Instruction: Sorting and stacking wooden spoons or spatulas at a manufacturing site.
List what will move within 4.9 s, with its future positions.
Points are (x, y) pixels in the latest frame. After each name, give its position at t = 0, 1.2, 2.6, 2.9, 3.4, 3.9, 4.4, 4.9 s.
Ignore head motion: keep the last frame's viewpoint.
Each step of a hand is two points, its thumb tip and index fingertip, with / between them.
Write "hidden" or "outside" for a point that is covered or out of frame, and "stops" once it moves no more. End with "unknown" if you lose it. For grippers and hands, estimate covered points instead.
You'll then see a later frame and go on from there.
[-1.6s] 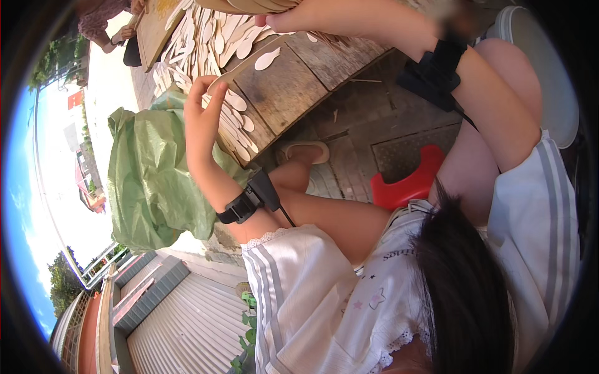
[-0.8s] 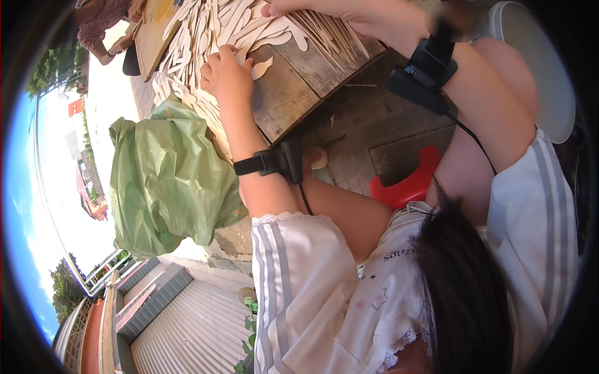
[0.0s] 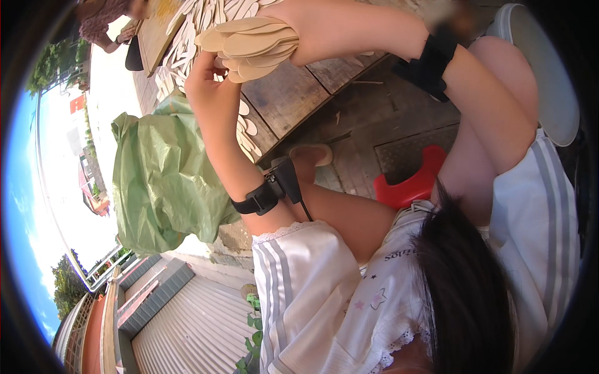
bundle of wooden spoons: (262, 45) (310, 19) outside (310, 32) (342, 29) (340, 35) (334, 39) (320, 1)
wooden spoon: hidden (271, 29) (277, 15) (297, 43) (310, 24) (312, 28) (323, 62) (306, 16)
left hand: (245, 52)/(236, 43) (268, 29)/(277, 15) (288, 38)/(309, 50) (322, 63)/(312, 79) (333, 65)/(324, 67) (322, 82)/(313, 84) (316, 83)/(313, 85) (312, 31)/(331, 30)
right hand: (272, 61)/(246, 40) outside (271, 4)/outside (290, 46)/(284, 25) (316, 32)/(310, 27) (317, 26)/(309, 37) (307, 44)/(305, 44) (290, 18)/outside

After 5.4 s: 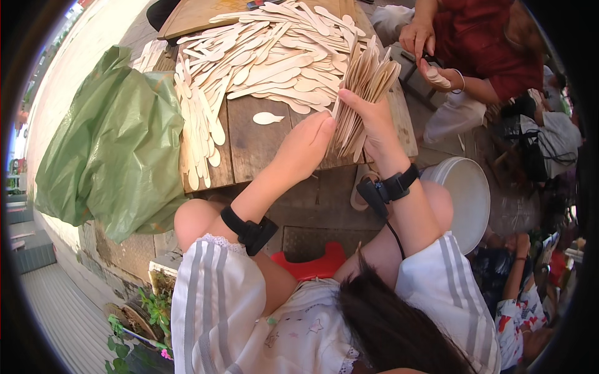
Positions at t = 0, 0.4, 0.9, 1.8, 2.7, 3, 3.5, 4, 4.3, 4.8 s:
bundle of wooden spoons: (361, 98) (356, 94) (404, 93) (432, 94) (368, 103) (400, 95) (392, 84) (339, 93) (309, 105) (351, 92)
wooden spoon: hidden hidden hidden (329, 96) (346, 105) (376, 98) (366, 82) hidden hidden hidden
wooden spoon: hidden hidden hidden hidden hidden hidden (276, 81) (304, 104) (290, 104) hidden
left hand: (335, 124)/(331, 126) (296, 107)/(330, 104) (341, 99)/(352, 96) (315, 122)/(301, 110) (321, 63)/(324, 68) (265, 100)/(260, 93) (276, 72)/(275, 74) (299, 90)/(295, 92) (285, 90)/(274, 96) (247, 95)/(245, 87)
right hand: (338, 93)/(347, 77) (329, 101)/(334, 84) (386, 80)/(388, 72) (425, 75)/(421, 65) (350, 119)/(350, 90) (376, 105)/(366, 82) (368, 86)/(369, 64) (311, 97)/(306, 79) (286, 112)/(278, 97) (334, 73)/(328, 75)

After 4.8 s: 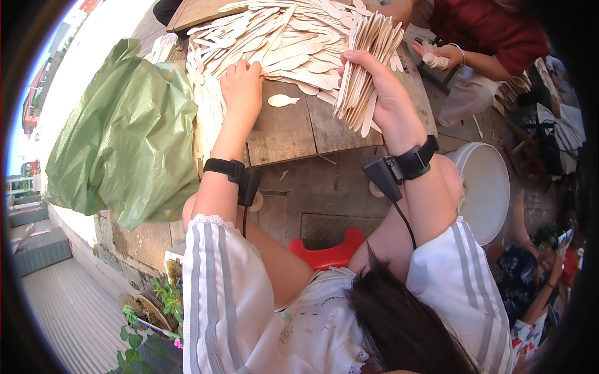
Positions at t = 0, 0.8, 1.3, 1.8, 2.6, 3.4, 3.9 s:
bundle of wooden spoons: (367, 70) (366, 64) (356, 65) (352, 50) (332, 49) (299, 107) (297, 118)
wooden spoon: hidden (334, 48) (331, 52) (325, 54) (308, 45) hidden hidden
left hand: (261, 79)/(259, 71) (326, 74)/(336, 72) (329, 87)/(325, 78) (278, 71)/(321, 66) (288, 71)/(305, 54) (269, 69)/(312, 66) (278, 76)/(314, 92)
right hand: (348, 50)/(343, 54) (343, 59)/(343, 46) (327, 64)/(329, 51) (316, 59)/(321, 46) (297, 65)/(306, 46) (277, 128)/(282, 103) (275, 135)/(277, 106)

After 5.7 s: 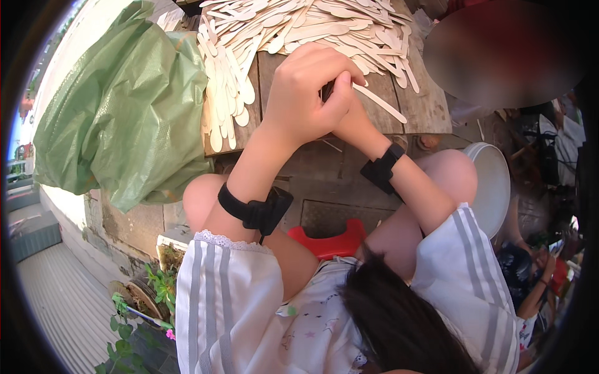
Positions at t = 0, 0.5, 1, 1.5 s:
left hand: (346, 75)/(352, 82) (335, 75)/(342, 85) (333, 54)/(336, 68) (338, 55)/(343, 68)

